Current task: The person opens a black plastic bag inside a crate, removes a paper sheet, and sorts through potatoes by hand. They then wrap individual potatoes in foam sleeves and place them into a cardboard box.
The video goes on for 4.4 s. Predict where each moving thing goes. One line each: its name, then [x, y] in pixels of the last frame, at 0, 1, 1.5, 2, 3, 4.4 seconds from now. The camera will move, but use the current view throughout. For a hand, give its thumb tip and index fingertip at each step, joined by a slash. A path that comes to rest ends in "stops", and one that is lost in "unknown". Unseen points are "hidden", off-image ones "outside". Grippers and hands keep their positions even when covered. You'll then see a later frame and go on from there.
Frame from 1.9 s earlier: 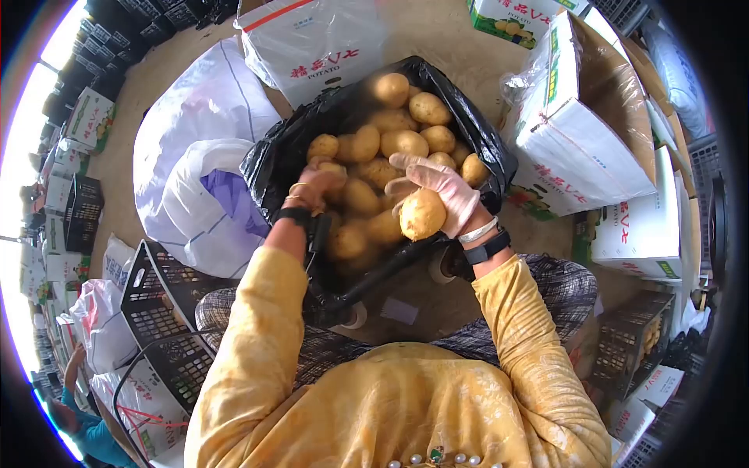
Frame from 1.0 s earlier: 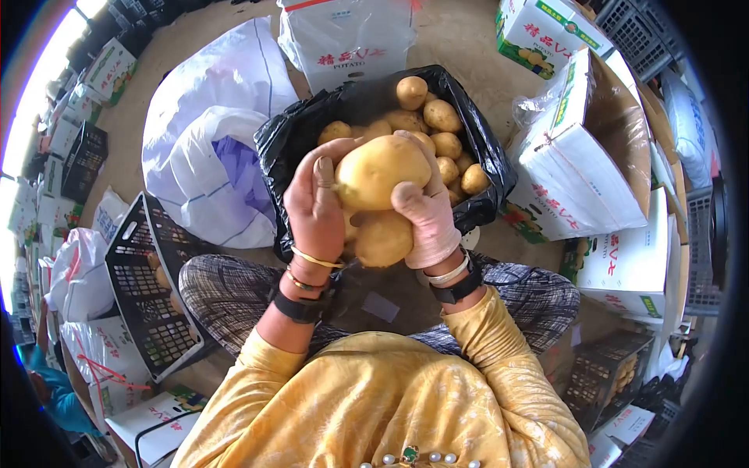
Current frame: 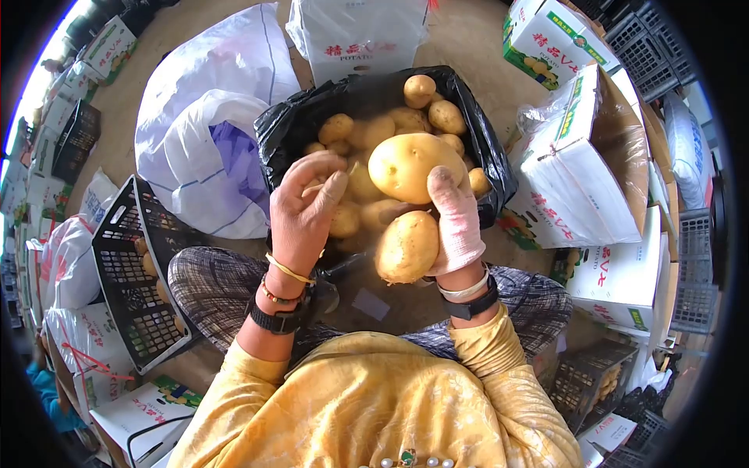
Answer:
round yellow potato: [407, 247] [444, 181] [425, 193] [416, 179] hidden hidden
large smooth potato: [415, 167] [417, 140] stops
oval yellow potato: hidden [339, 139] [409, 181] [403, 171] hidden hidden
yellow potato: hidden [386, 117] [384, 128] [385, 141] hidden hidden
left hand: [342, 174]/[347, 175] [321, 152]/[313, 142] [390, 140]/[378, 116] [396, 141]/[386, 122] [337, 147]/[336, 140] [342, 156]/[343, 148]
right hand: [438, 169]/[429, 149] [457, 156]/[438, 150] [444, 157]/[412, 156] [426, 132]/[421, 123] [362, 180]/[367, 170] [393, 179]/[387, 170]

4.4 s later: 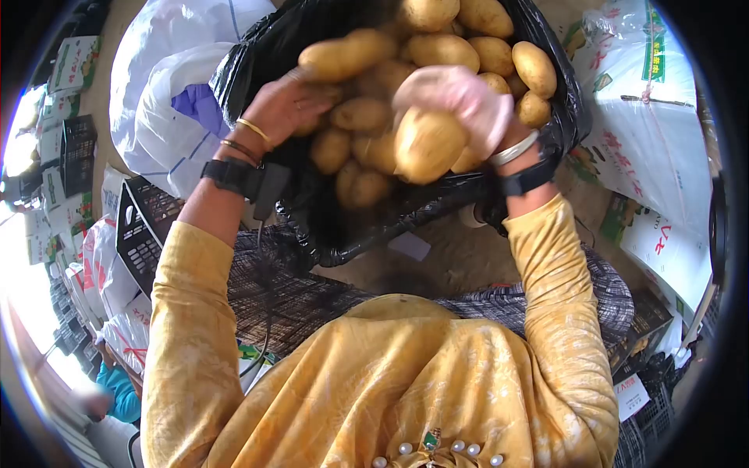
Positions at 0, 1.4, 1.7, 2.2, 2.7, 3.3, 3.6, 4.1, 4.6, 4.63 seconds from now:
large speckled potato: [428, 144] [507, 106] [503, 85] [504, 137] [445, 224] hidden hidden hidden hidden hidden
oval yellow potato: [331, 60] [534, 27] [535, 14] [533, 52] [435, 68] hidden hidden hidden hidden hidden
lumpy yellow potato: hidden hidden hidden [372, 151] [340, 165] hidden hidden hidden hidden hidden
oblong yellow potato: hidden hidden hidden hidden hidden hidden [388, 144] [403, 130] [340, 148] [327, 114]
left hand: [331, 97]/[333, 81] [411, 160]/[410, 136] [424, 153]/[394, 128] [353, 152]/[372, 123] [340, 196]/[329, 100] [329, 97]/[322, 93] [363, 110]/[344, 98] [414, 135]/[418, 130] [325, 137]/[342, 135] [292, 90]/[323, 90]
right hand: [408, 139]/[397, 120] [536, 56]/[485, 42] [539, 34]/[500, 19] [534, 77]/[503, 64] [415, 172]/[397, 129] [543, 45]/[536, 29] [556, 116]/[556, 107] [550, 118]/[551, 108] [544, 124]/[547, 117] [546, 125]/[550, 118]

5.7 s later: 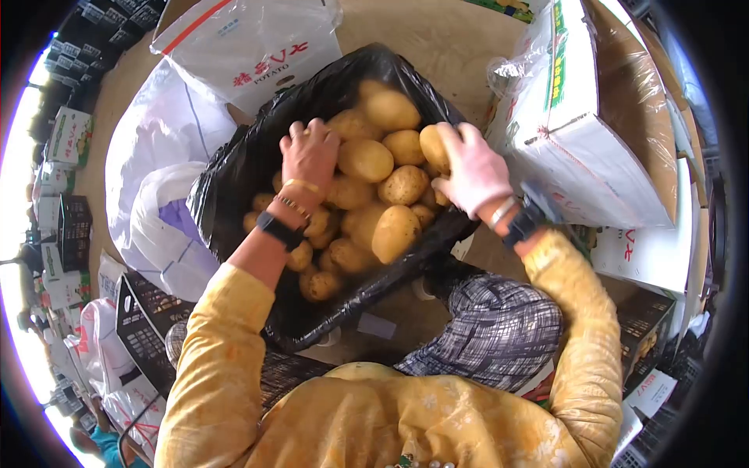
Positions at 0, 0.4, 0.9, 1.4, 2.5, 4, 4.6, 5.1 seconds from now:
black crate lined with plastic bag: [339, 197] [339, 197] [339, 197] [339, 197] [318, 222] [332, 219] stops
slender yellow potato: [435, 147] [391, 158] hidden hidden hidden hidden hidden hidden
plump yellow potato: hidden hidden hidden [496, 143] [342, 293] hidden hidden hidden
large long potato: hidden hidden hidden hidden hidden [297, 177] [343, 259] [445, 250]
bunch of purple foam sleeves: hidden hidden hidden hidden hidden [216, 221] [209, 238] [226, 222]
left hand: [328, 152]/[331, 141] [314, 263]/[311, 237] [299, 301]/[302, 278] [348, 260]/[369, 238] [347, 335]/[324, 318] [234, 227]/[221, 208] [207, 254]/[191, 243] [219, 231]/[191, 179]
right hand: [447, 171]/[446, 128] [388, 170]/[389, 135] [440, 209]/[445, 179] [541, 132]/[491, 114] [349, 313]/[343, 273] [307, 192]/[289, 154] [355, 252]/[352, 225] [493, 245]/[446, 229]

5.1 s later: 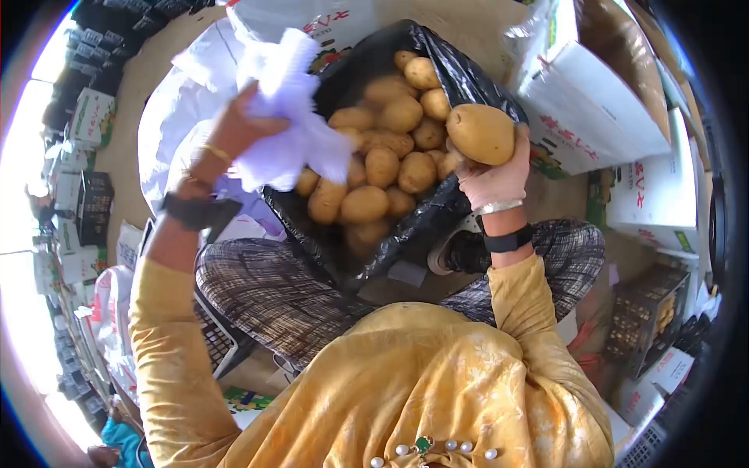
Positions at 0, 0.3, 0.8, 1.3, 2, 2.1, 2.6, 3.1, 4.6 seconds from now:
large long potato: [481, 133] [509, 122] [582, 186] [664, 349] [681, 220] [581, 199] [414, 192] [397, 231] hidden
bunch of purple foam sleeves: [290, 117] [359, 144] [342, 121] stops
purple foam net sleeve: hidden hidden [246, 138] [552, 237] [555, 131] [503, 155] [359, 180] [384, 229] hidden
left hand: [283, 122]/[261, 83] [352, 157]/[340, 121] [209, 147]/[186, 142] [536, 255]/[533, 196] [536, 126]/[527, 113] [512, 156]/[501, 149] [351, 198]/[353, 179] [355, 209]/[364, 194] [313, 146]/[307, 139]
right hand: [518, 125]/[480, 116] [555, 140]/[524, 111] [623, 240]/[594, 161] unknown

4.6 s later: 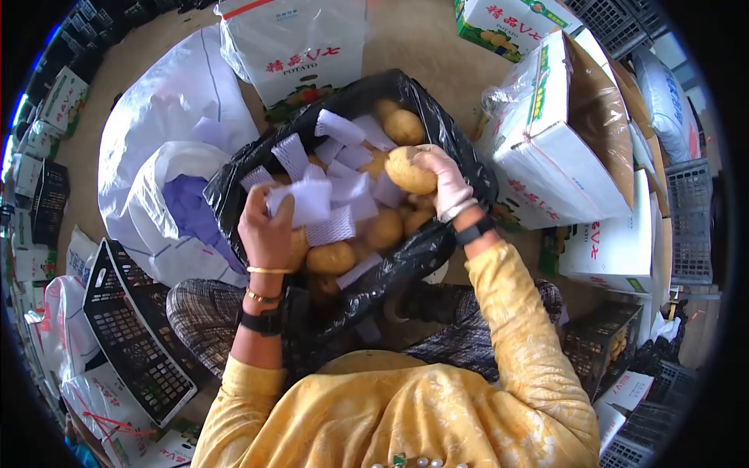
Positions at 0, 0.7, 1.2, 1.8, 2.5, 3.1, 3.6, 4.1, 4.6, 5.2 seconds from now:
dirt-marked potato: [411, 170] [402, 256] [377, 274] [634, 115] hidden hidden hidden hidden hidden hidden
purple foam net sleeve: [301, 202] [368, 259] [372, 272] [633, 118] hidden hidden hidden hidden hidden hidden
large oval potato: hidden hidden hidden [389, 235] [386, 259] [379, 314] [405, 297] [481, 210] hidden hidden
purple foam net sleeve: hidden hidden hidden [356, 200] [296, 199] [325, 248] [377, 287] [478, 211] hidden hidden
purple foam net sleeve: hidden hidden hidden hidden hidden hidden hidden hidden [343, 165] [292, 195]
left hand: [295, 203]/[287, 194] [372, 281]/[376, 266] [333, 229]/[348, 230] [366, 216]/[359, 205] [302, 209]/[300, 199] [329, 262]/[333, 258] [346, 265]/[358, 263] [411, 252]/[411, 245] [343, 179]/[329, 174] [283, 195]/[286, 189]
right hand: [419, 155]/[411, 154] [384, 305]/[406, 230] [436, 286]/[406, 224] [635, 137]/[611, 115] [376, 226]/[380, 204] [411, 314]/[391, 230] [395, 309]/[392, 241] [531, 217]/[503, 168] [398, 162]/[400, 153] [405, 153]/[383, 142]

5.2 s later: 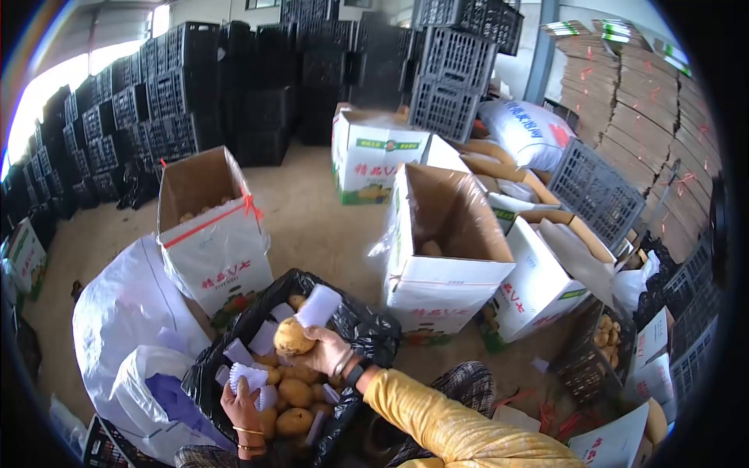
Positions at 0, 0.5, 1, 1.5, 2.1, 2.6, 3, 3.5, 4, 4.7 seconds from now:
large round potato: [294, 337] [315, 395] [340, 417] [311, 406] [296, 390] [311, 404] [406, 261] hidden hidden hidden
purple foam net sleeve: [247, 378] [257, 396] [277, 410] [270, 403] [292, 394] [312, 402] [408, 265] hidden hidden hidden
purple foam net sleeve: hidden hidden hidden hidden hidden [335, 366] [335, 366] [309, 372] [283, 377] [229, 384]
left hand: [241, 378]/[242, 375] [244, 390]/[253, 391] [271, 411]/[284, 402] [268, 406]/[275, 395] [305, 407]/[298, 397] [280, 377]/[292, 374] [346, 382]/[345, 381] [339, 361]/[336, 354] [288, 384]/[281, 378] [230, 387]/[217, 379]
right hand: [305, 333]/[291, 330] [330, 379]/[305, 379] [348, 427]/[331, 383] [324, 410]/[302, 379] [298, 416]/[296, 362] [336, 402]/[305, 367] [437, 254]/[406, 250] [316, 332]/[313, 330] [317, 348]/[316, 343] [288, 380]/[277, 342]

